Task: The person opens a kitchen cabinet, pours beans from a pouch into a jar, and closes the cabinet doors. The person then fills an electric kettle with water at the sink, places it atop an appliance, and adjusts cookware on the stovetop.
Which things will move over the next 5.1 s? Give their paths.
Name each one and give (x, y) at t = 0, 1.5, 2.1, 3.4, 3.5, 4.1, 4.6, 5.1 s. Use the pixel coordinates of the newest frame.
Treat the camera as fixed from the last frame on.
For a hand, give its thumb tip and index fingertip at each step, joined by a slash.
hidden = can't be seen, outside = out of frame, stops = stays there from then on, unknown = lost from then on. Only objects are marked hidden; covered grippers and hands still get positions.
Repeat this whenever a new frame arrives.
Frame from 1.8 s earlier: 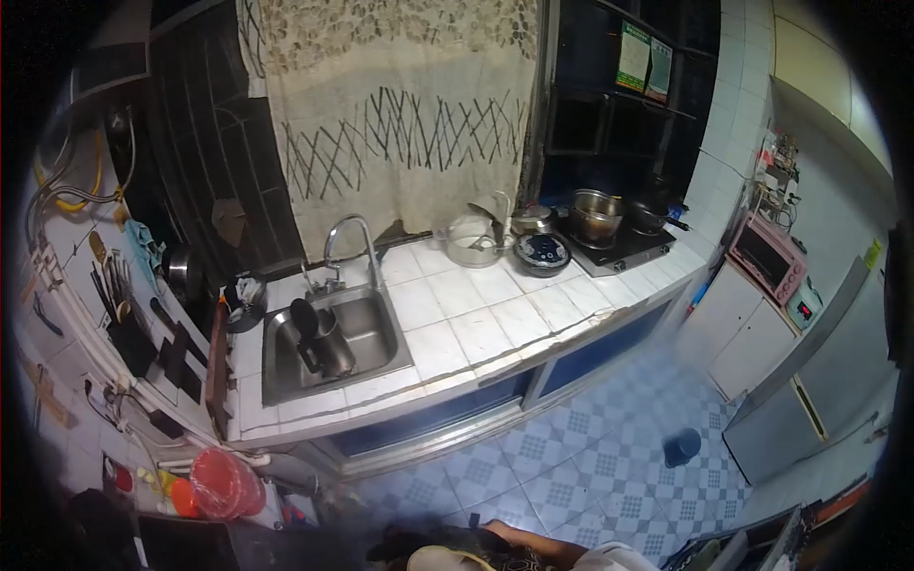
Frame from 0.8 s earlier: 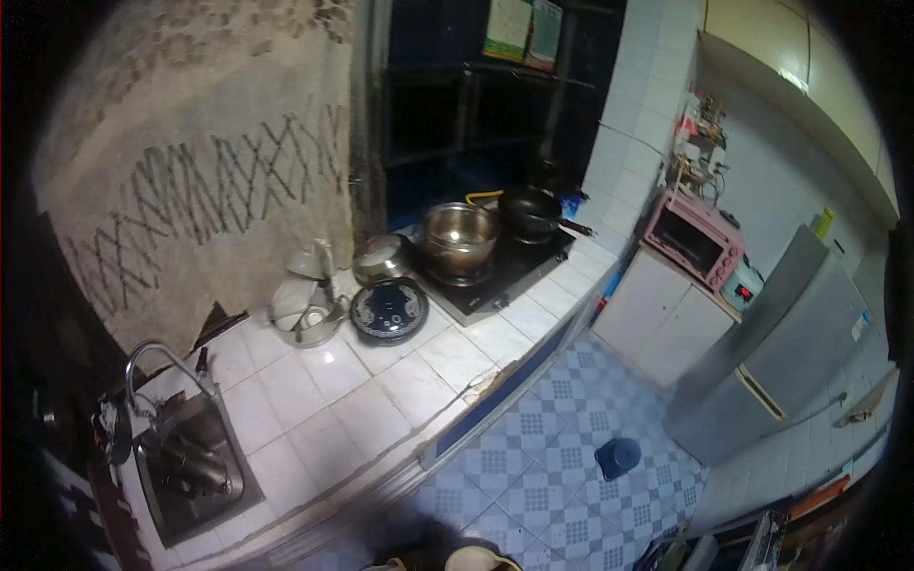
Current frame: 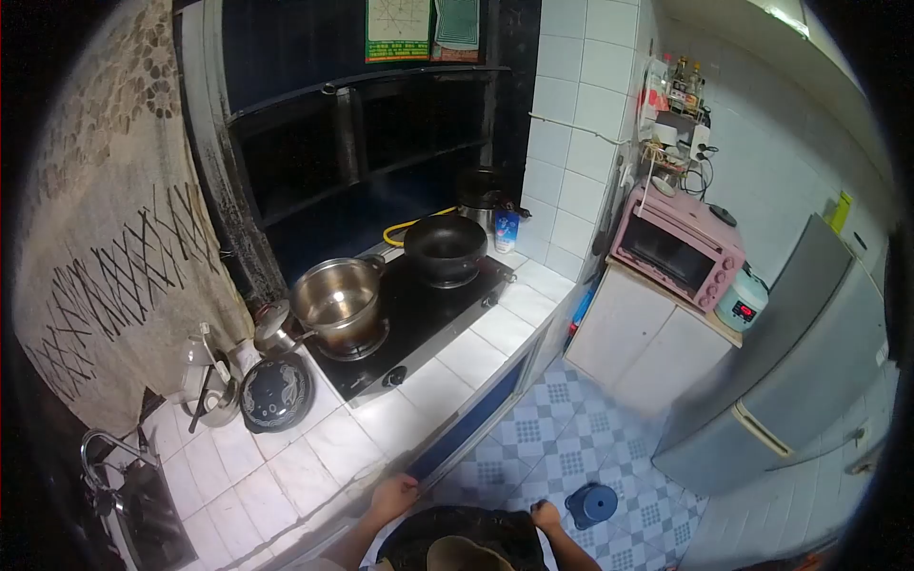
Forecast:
black wok with wooden handle: (444, 246) (448, 249) (449, 239) (447, 234) (448, 234) (445, 237) (435, 246) (436, 223)
left hand: (414, 491)/(411, 486) (506, 294)/(505, 298) (506, 276)/(502, 279) (498, 263)/(496, 269) (497, 264)/(496, 269) (484, 264)/(487, 271) (475, 265)/(473, 268) (470, 259)/(465, 264)
right hand: (529, 506)/(533, 510) (492, 285)/(484, 291) (511, 200)/(499, 208) (496, 207)/(495, 209) (498, 204)/(496, 207) (475, 197)/(473, 202) (351, 250)/(349, 246) (342, 265)/(340, 258)

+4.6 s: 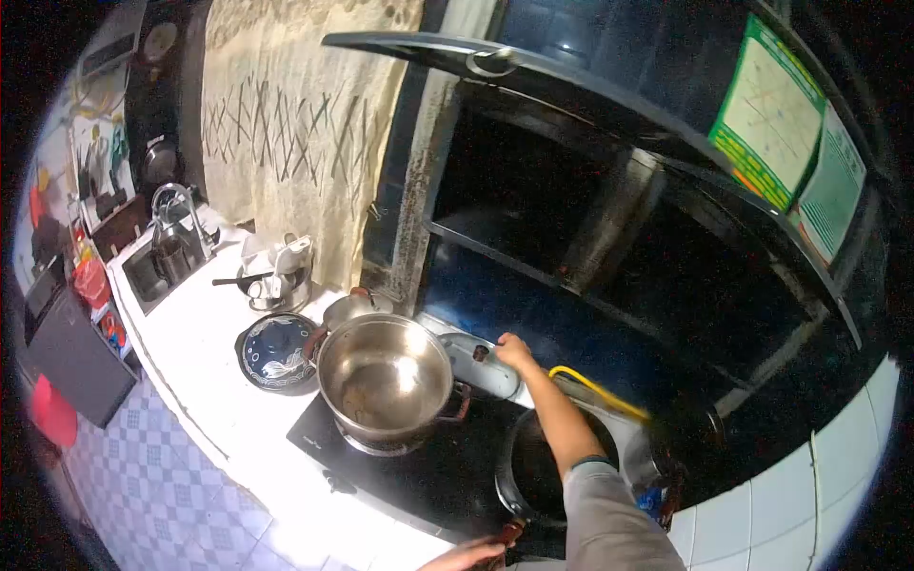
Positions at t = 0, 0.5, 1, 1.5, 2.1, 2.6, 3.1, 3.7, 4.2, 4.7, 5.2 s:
black wok with wooden handle: (540, 464) (570, 447) (558, 465) (572, 470) (561, 466) (561, 466) (562, 471) (561, 464) (567, 462) stops
glass pan lid: (477, 364) (475, 358) (516, 346) (683, 416) (697, 433) stops
left hand: (505, 551)/(512, 540) (501, 546)/(507, 532) (525, 568)/(530, 547) outside outside outside outside outside outside outside outside
right hand: (491, 348)/(499, 342) (476, 347)/(487, 338) (527, 333)/(532, 328) (692, 403)/(698, 393) (707, 423)/(714, 417) (699, 424)/(711, 419) (633, 517)/(638, 516) (610, 552)/(620, 545) (617, 548)/(624, 539) outside/(613, 566) outside

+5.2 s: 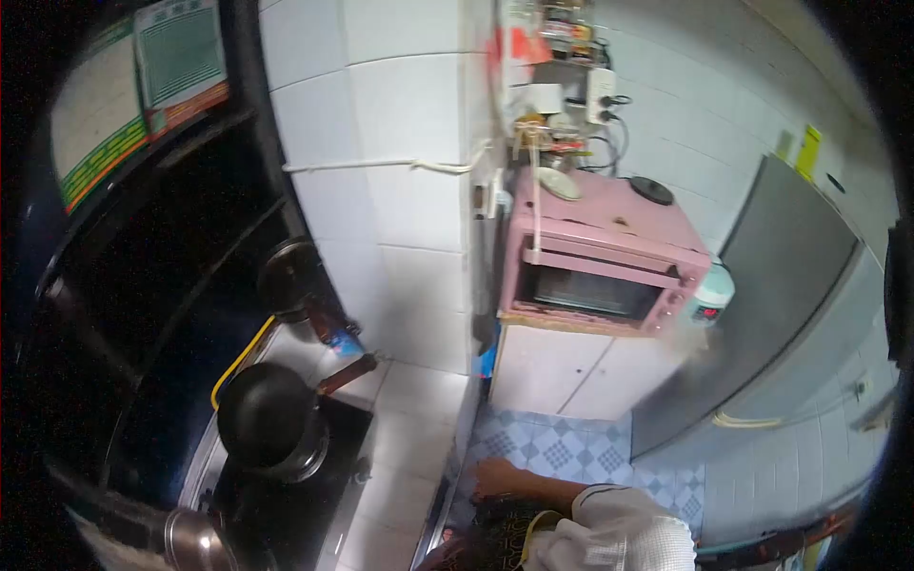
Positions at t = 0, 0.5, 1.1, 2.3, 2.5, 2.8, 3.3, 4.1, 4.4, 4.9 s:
left hand: (459, 535)/(464, 529) (509, 489)/(507, 484) (517, 522)/(509, 516) outside unknown
right hand: (474, 489)/(473, 475) (552, 489)/(558, 486) (578, 507)/(579, 506) outside outside outside unknown

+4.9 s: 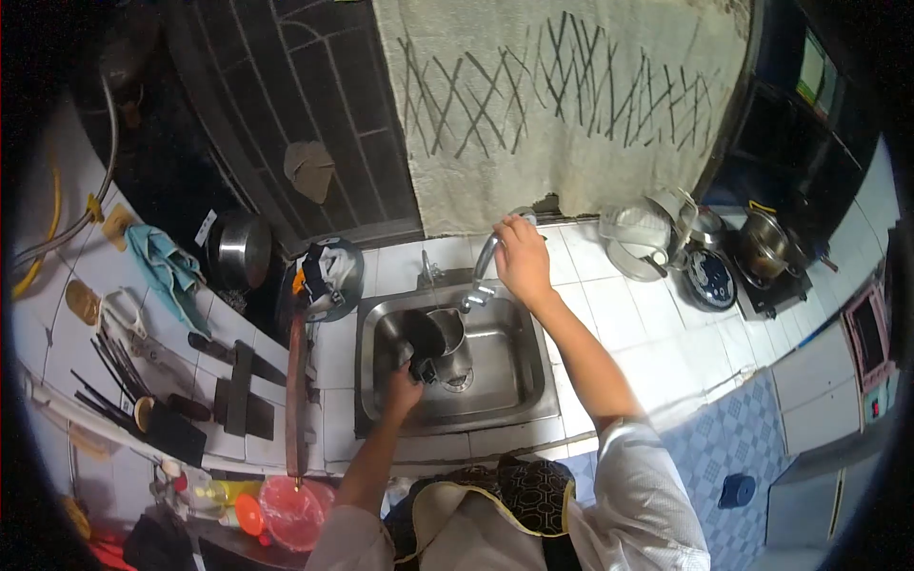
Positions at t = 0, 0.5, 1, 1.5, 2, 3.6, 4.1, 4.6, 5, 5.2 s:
chrome gooseneck faucet: (497, 238) (503, 232) (504, 237) (512, 224) (512, 224) hidden hidden hidden hidden hidden
left hand: (421, 381)/(408, 359) (417, 375)/(410, 357) (447, 412)/(443, 402) (454, 458)/(456, 446) (526, 484)/(519, 492) (825, 391)/(821, 389) unknown
right hand: (503, 246)/(500, 227) (503, 249)/(500, 228) (504, 253)/(498, 229) (514, 266)/(514, 237) (679, 434)/(669, 438) (814, 429)/(813, 431) unknown

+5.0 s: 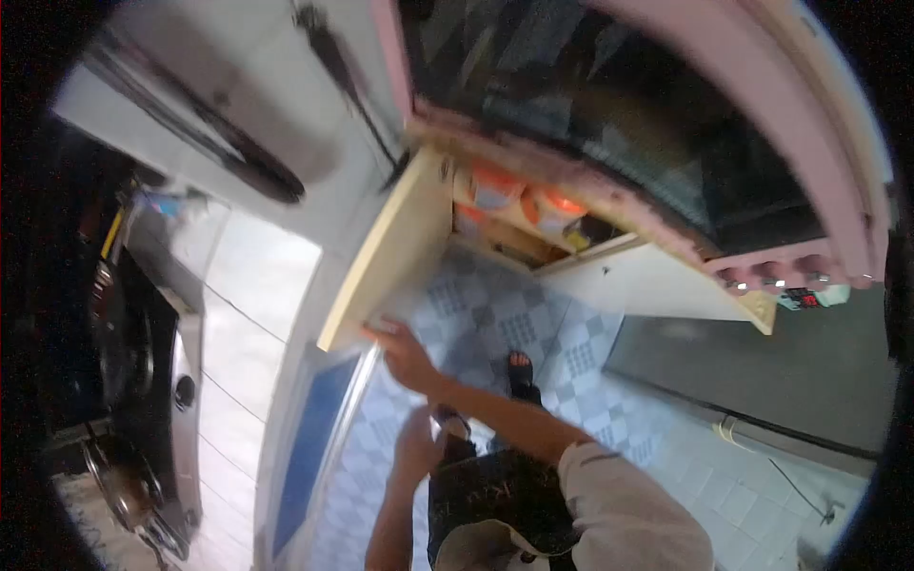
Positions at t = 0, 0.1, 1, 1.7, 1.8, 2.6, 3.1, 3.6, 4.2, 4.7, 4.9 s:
white wooden cabinet door: (650, 283) (650, 283) (650, 283) (644, 293) (643, 316) (702, 380) stops
clear plastic jar: hidden hidden hidden hidden hidden hidden hidden hidden hidden (565, 293) (519, 354)
black jar lid: hidden hidden hidden hidden hidden hidden hidden hidden hidden (535, 213) (485, 290)
left hand: (444, 424)/(435, 409) (437, 385)/(420, 362) (491, 345)/(485, 336) (500, 406)/(489, 390) (505, 414)/(493, 399) (541, 425)/(532, 412) (537, 395)/(530, 385) (514, 358)/(510, 351) (517, 359)/(510, 353) (533, 360)/(519, 342) (526, 375)/(502, 349)
right hand: (391, 354)/(366, 327) (423, 328)/(398, 309) (513, 271)/(513, 266) (525, 313)/(527, 309) (529, 348)/(531, 346) (581, 404)/(590, 396) (595, 233)/(609, 218) (571, 102)/(580, 85) (565, 139)/(582, 115) (575, 308)/(578, 284) (541, 367)/(526, 342)

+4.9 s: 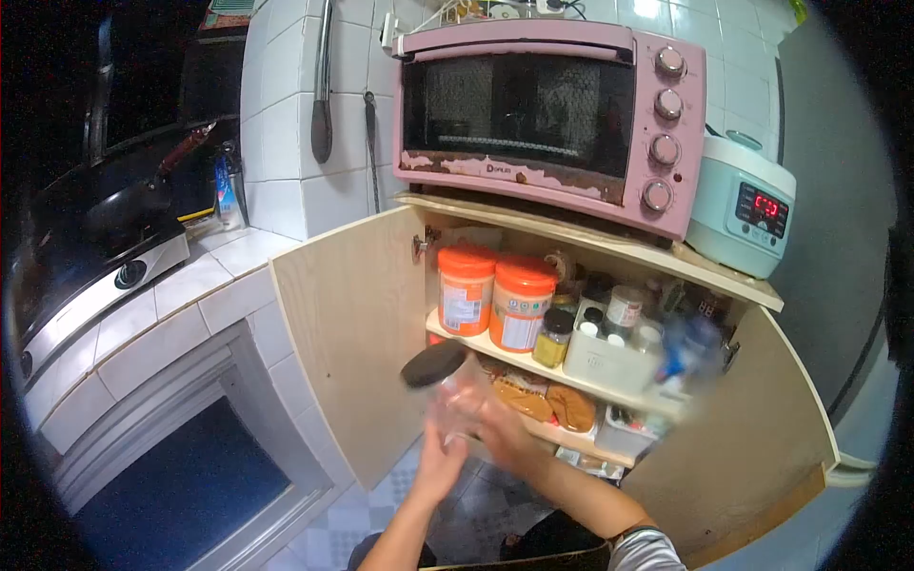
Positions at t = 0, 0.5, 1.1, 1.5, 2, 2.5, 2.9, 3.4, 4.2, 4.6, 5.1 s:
clear plastic jar: (457, 395) (456, 442) (465, 463) (436, 457) (456, 451) (449, 456) (457, 452) (458, 451) (436, 451) (409, 444) (420, 447)
black jar lid: (434, 364) (451, 406) (474, 463) (571, 375) (561, 310) stops
blue and white bean pouch: hidden hidden hidden hidden hidden hidden hidden hidden (652, 304) (550, 380) (464, 405)
left hand: (469, 438)/(439, 401) (459, 469)/(422, 411) (440, 430)/(472, 439) (412, 423)/(459, 445) (425, 421)/(472, 442) (419, 424)/(466, 442) (423, 424)/(468, 442) (424, 425)/(469, 443) (402, 429)/(447, 439) (379, 426)/(434, 419) (372, 434)/(418, 427)
right hand: (485, 402)/(468, 386) (472, 421)/(462, 401) (480, 488)/(476, 436) (571, 396)/(580, 350) (552, 316)/(583, 304) (656, 296)/(675, 292) (660, 280)/(680, 281) (664, 287)/(676, 289) (668, 336)/(678, 323) (560, 396)/(559, 391) (450, 457)/(474, 404)

